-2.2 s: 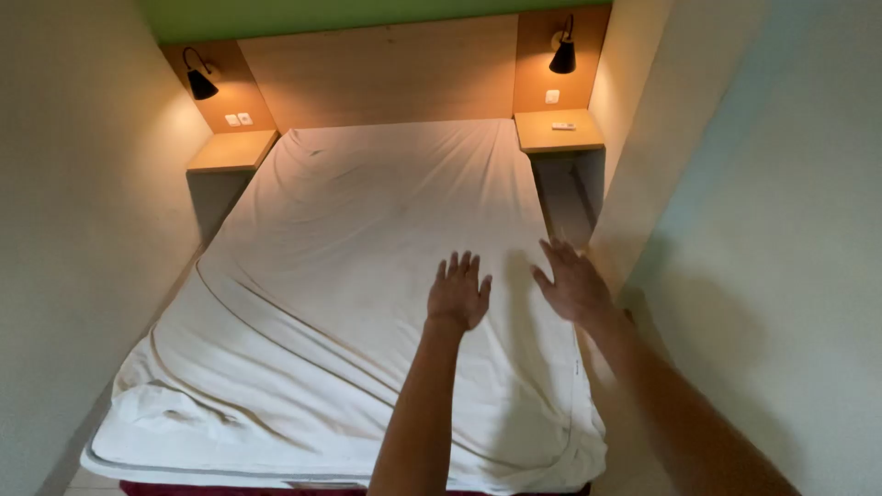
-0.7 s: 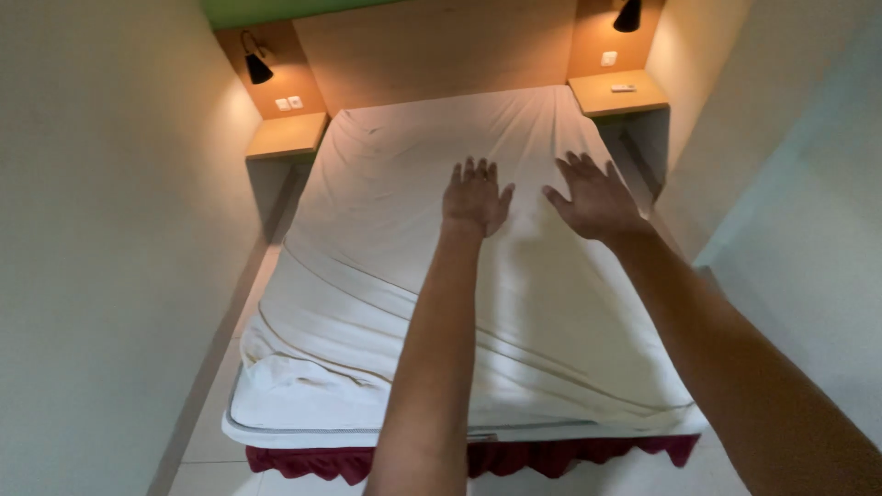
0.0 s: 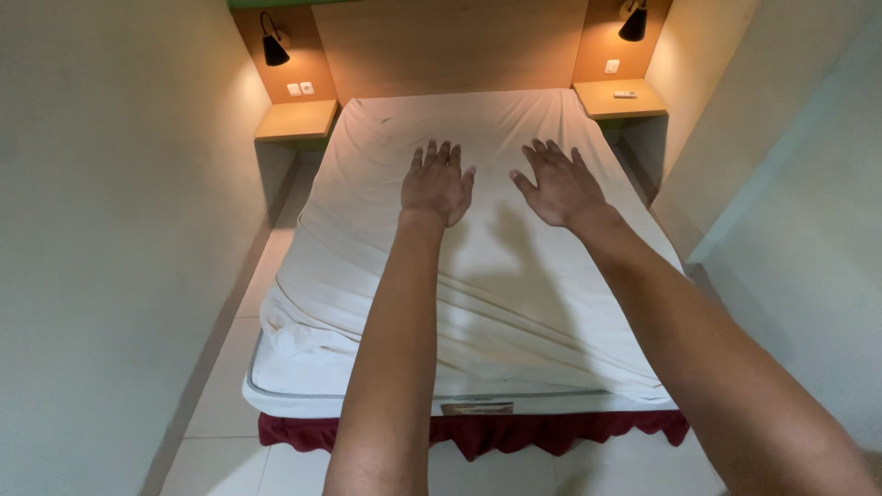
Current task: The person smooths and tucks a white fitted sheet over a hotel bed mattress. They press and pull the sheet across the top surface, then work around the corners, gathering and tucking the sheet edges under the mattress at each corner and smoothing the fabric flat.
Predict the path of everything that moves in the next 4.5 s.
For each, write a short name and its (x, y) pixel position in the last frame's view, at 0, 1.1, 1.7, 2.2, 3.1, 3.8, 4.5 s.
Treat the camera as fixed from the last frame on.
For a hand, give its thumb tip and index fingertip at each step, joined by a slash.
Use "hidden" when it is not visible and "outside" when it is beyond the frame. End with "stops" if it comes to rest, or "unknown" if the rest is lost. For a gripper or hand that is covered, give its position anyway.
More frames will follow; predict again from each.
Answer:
white fitted sheet: (475, 231) (475, 231) (475, 231) (505, 208) (496, 205) (495, 210) (491, 214)
left hand: (469, 172)/(453, 146) (377, 182)/(368, 163) (412, 251)/(408, 238) (418, 261)/(416, 244) (422, 273)/(419, 256) (417, 282)/(422, 274) (415, 289)/(420, 283)
right hand: (514, 175)/(528, 146) (397, 182)/(415, 161) (423, 248)/(436, 234) (425, 265)/(440, 248) (422, 277)/(442, 257) (430, 284)/(432, 275) (427, 291)/(429, 281)

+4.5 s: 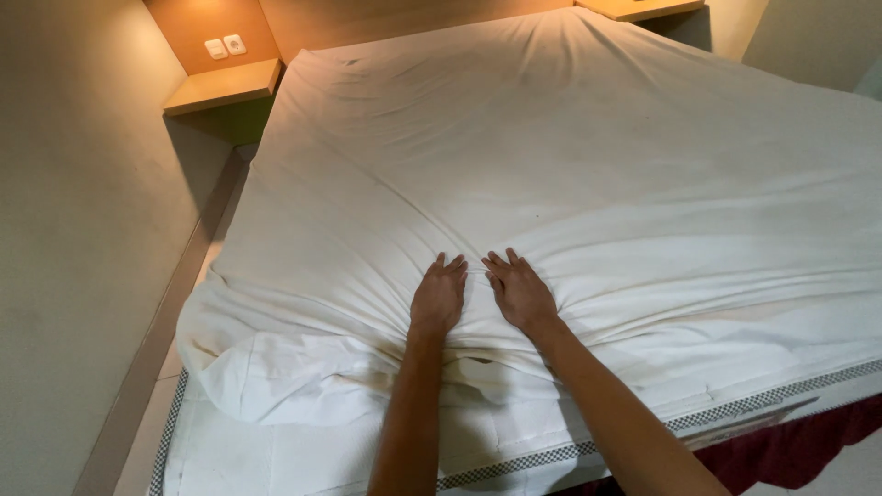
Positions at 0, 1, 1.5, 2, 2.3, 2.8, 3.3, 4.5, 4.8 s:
white fitted sheet: (517, 172) (517, 169) (514, 147) (510, 135) (511, 133) (515, 138) (519, 141) (527, 147) (526, 148)
left hand: (464, 276)/(466, 266) (466, 274)/(464, 264) (471, 252)/(462, 242) (538, 224)/(519, 199) (531, 220)/(511, 196) (527, 218)/(522, 197) (529, 213)/(528, 206) (533, 220)/(530, 218) (531, 223)/(529, 221)
right hand: (489, 274)/(485, 259) (491, 272)/(486, 257) (496, 250)/(498, 232) (544, 226)/(546, 206) (538, 220)/(542, 197) (545, 214)/(540, 202) (542, 217)/(540, 210) (550, 217)/(548, 218) (548, 218)/(549, 220)

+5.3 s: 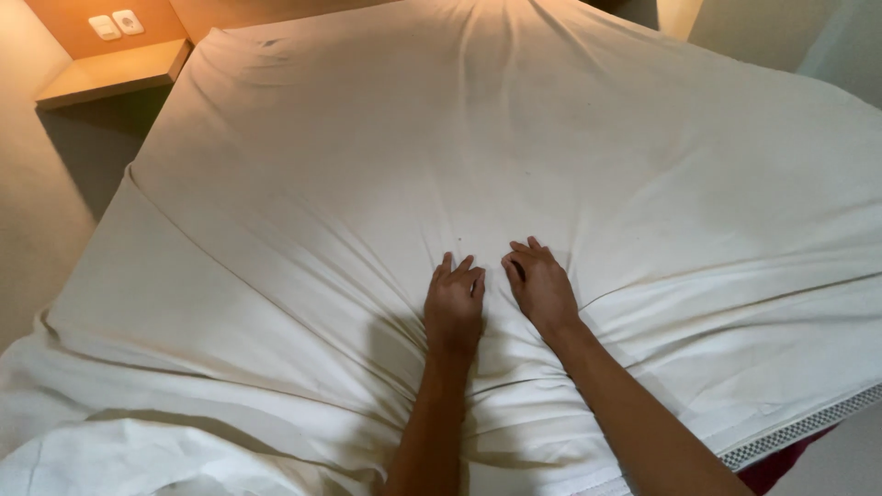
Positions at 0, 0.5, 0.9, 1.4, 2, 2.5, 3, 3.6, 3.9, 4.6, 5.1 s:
white fitted sheet: (455, 179) (457, 175) (455, 182) (469, 156) (448, 145) (444, 158) (444, 167) (447, 157) (452, 157) (460, 159) (454, 173)
left hand: (481, 275)/(480, 272) (480, 276)/(477, 270) (480, 284)/(475, 279) (317, 219)/(300, 194) (271, 233)/(260, 202) (258, 234)/(262, 214) (263, 253)/(258, 223) (248, 256)/(257, 242) (251, 260)/(261, 248) (252, 274)/(252, 255) (431, 246)/(428, 217)
right hand: (507, 264)/(508, 264) (487, 279)/(506, 241) (490, 282)/(503, 255) (359, 205)/(377, 183) (270, 230)/(288, 200) (271, 233)/(276, 221) (256, 252)/(259, 236) (241, 257)/(253, 244) (244, 260)/(253, 248) (271, 293)/(278, 269) (431, 233)/(447, 209)

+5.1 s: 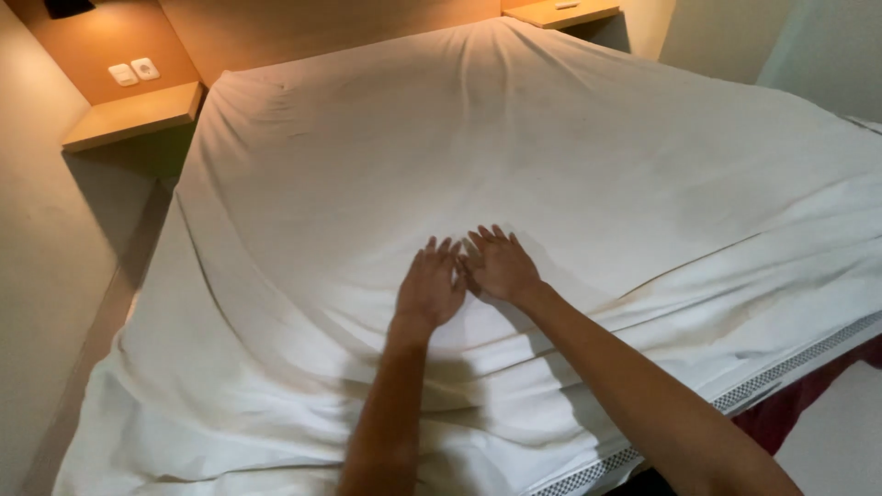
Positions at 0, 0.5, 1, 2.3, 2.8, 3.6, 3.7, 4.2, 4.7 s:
white fitted sheet: (469, 196) (469, 193) (467, 189) (477, 181) (470, 148) stops
left hand: (461, 274)/(455, 244) (465, 284)/(464, 263) (471, 278)/(471, 266) (472, 276)/(461, 252) (423, 115)/(403, 95) outside outside outside (150, 327)/(170, 292)
right hand: (462, 261)/(474, 235) (476, 286)/(485, 251) (484, 281)/(479, 269) (494, 269)/(492, 247) (487, 79)/(496, 65) outside outside outside/(46, 4) (162, 294)/(224, 268)

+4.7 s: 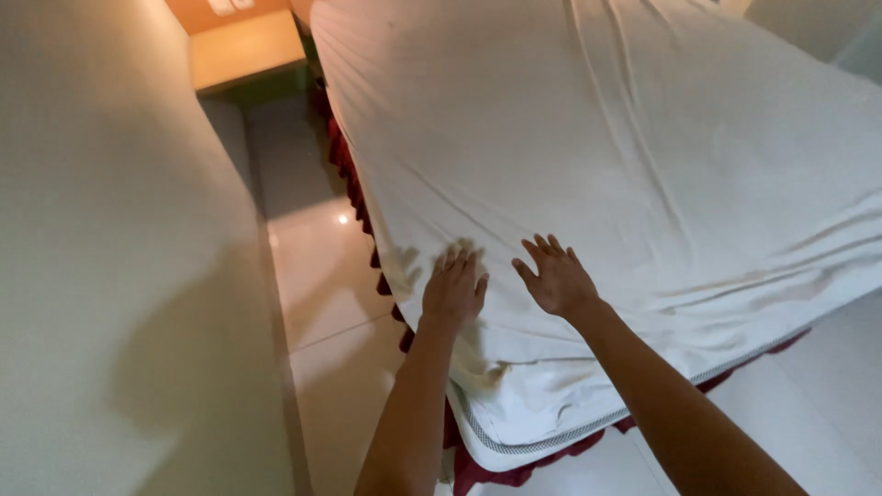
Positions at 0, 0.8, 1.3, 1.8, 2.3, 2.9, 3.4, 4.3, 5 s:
white fitted sheet: (579, 124) (589, 142) (589, 136) (589, 135) (592, 138) (582, 149) (592, 122) (583, 139) (577, 154)
left hand: (485, 279)/(472, 253) (488, 268)/(487, 254) (483, 280)/(485, 271) (479, 291)/(480, 283) (484, 292)/(484, 276) (508, 327)/(505, 302) (517, 263)/(518, 245) (513, 274)/(512, 264) (500, 317)/(499, 298)
right hand: (517, 262)/(529, 239) (502, 271)/(504, 258) (498, 279)/(500, 263) (496, 288)/(497, 274) (501, 291)/(501, 273) (530, 335)/(528, 314) (542, 264)/(549, 249) (515, 284)/(519, 277) (511, 327)/(510, 314)

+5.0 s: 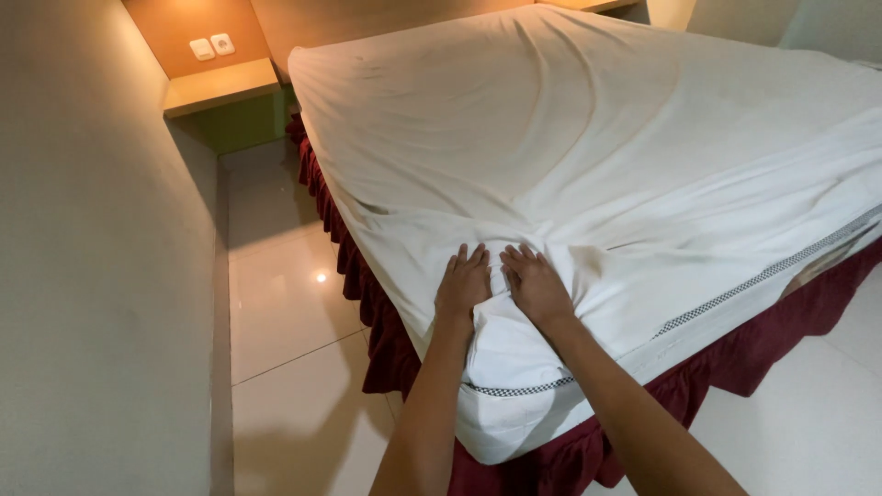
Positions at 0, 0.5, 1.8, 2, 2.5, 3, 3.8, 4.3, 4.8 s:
white fitted sheet: (551, 131) (552, 147) (556, 148) (555, 158) (551, 154) (557, 160) (544, 151) (551, 144) (553, 145)
left hand: (489, 270)/(486, 251) (484, 289)/(482, 270) (479, 296)/(478, 276) (477, 304)/(476, 285) (468, 315)/(468, 296) (469, 315)/(462, 289) (492, 254)/(485, 233) (495, 253)/(487, 231) (504, 290)/(500, 265)
right hand: (506, 271)/(503, 258) (499, 291)/(495, 278) (506, 298)/(506, 280) (505, 309)/(504, 293) (497, 322)/(493, 304) (503, 320)/(500, 300) (512, 246)/(510, 225) (510, 256)/(510, 237) (513, 284)/(511, 269)

